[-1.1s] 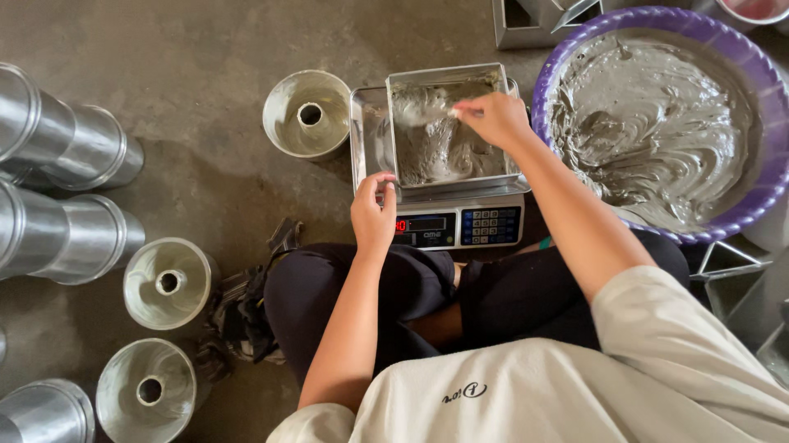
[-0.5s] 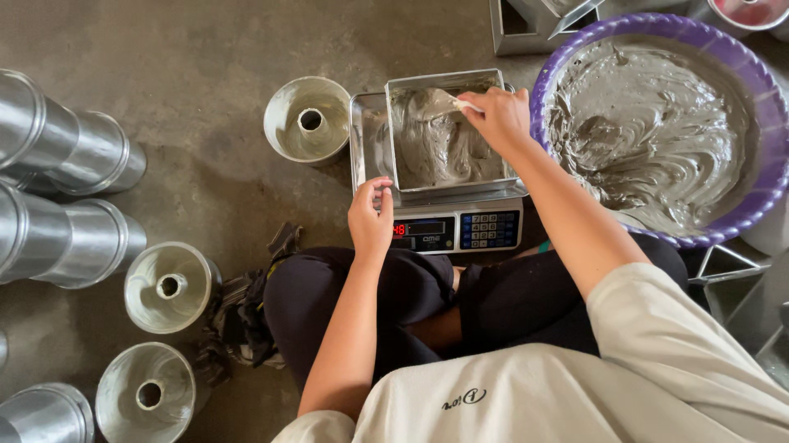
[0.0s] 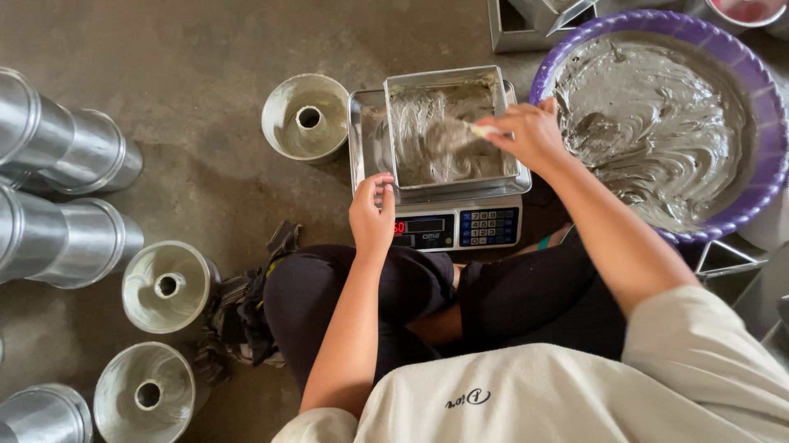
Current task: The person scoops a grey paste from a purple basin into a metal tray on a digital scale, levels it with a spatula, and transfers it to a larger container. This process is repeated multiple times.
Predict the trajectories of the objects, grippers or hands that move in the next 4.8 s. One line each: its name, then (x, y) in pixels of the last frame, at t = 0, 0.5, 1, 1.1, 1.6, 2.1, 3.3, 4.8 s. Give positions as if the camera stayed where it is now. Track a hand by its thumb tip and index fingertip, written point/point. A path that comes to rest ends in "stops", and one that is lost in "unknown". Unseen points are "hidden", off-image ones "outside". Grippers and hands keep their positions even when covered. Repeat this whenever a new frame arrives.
small paste-covered spatula: (466, 132) (484, 156) (479, 129) (489, 158) (492, 120) (494, 97) (506, 159) (477, 134)
left hand: (388, 187)/(390, 177) (390, 186)/(391, 178) (391, 185)/(392, 177) (394, 186)/(395, 177) (391, 187)/(393, 178) (394, 185)/(395, 177) (400, 185)/(401, 177) (392, 155)/(374, 141)
right hand: (489, 140)/(480, 130) (504, 159)/(497, 148) (504, 134)/(505, 125) (513, 155)/(510, 144) (513, 128)/(511, 118) (510, 109)/(508, 98) (524, 165)/(526, 161) (496, 146)/(494, 131)

